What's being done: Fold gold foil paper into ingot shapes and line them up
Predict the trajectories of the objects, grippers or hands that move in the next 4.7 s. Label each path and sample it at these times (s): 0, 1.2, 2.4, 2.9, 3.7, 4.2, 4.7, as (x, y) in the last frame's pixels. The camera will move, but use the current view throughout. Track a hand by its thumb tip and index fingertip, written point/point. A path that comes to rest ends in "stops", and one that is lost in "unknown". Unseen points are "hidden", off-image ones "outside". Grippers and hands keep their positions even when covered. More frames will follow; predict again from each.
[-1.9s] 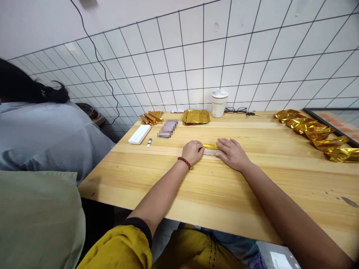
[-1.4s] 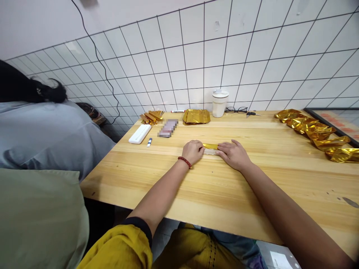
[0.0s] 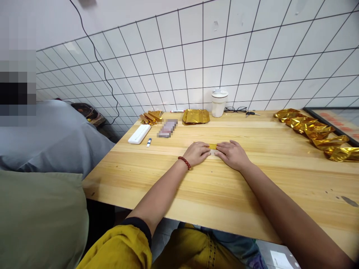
right hand: (216, 152)/(214, 149) (215, 156)/(211, 149) (218, 148)/(218, 145) (214, 155)/(212, 148) (221, 146)/(223, 150) (214, 156)/(211, 149) (218, 149)/(218, 150)

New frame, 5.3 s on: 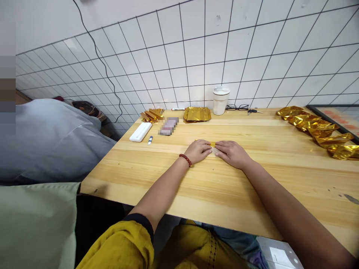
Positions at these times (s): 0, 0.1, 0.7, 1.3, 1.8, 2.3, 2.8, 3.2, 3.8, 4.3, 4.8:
left hand: (212, 151)/(213, 150) (211, 151)/(213, 150) (212, 151)/(213, 150) (212, 151)/(213, 149) (212, 151)/(213, 149) (212, 151)/(213, 150) (212, 151)/(213, 149) (211, 149)/(212, 149) (207, 146)/(208, 147) (204, 145)/(206, 146) (212, 149)/(212, 147)

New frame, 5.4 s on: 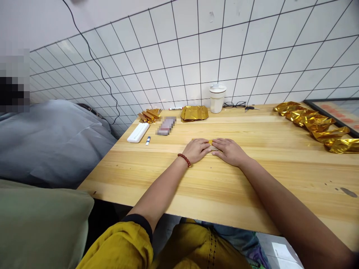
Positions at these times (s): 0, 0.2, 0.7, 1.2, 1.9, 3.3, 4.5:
left hand: (211, 150)/(212, 147) (207, 143)/(207, 144) (203, 142)/(202, 144) (210, 149)/(211, 148) (208, 147)/(209, 146) stops

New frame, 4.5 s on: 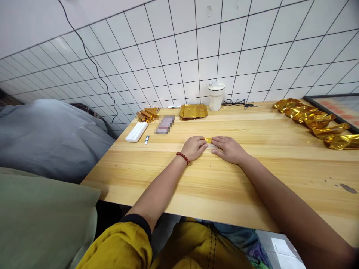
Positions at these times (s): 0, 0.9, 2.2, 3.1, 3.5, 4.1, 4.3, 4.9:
right hand: (212, 151)/(210, 142) (212, 151)/(209, 142) (211, 152)/(209, 142) (212, 148)/(211, 142) (217, 141)/(221, 143) (213, 149)/(211, 141) (213, 148)/(211, 142) (218, 140)/(219, 141)

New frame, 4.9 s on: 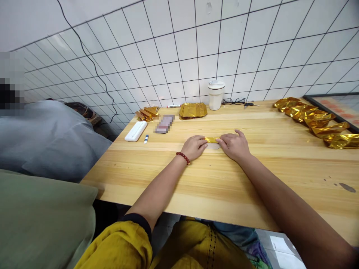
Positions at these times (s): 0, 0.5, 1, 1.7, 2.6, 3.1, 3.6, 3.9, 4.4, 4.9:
right hand: (218, 139)/(218, 141) (214, 144)/(213, 144) (216, 141)/(215, 141) (217, 140)/(217, 143) (213, 146)/(212, 144) (218, 139)/(217, 142) (212, 147)/(211, 146) (218, 140)/(218, 143) (212, 149)/(210, 146) (217, 140)/(217, 140)

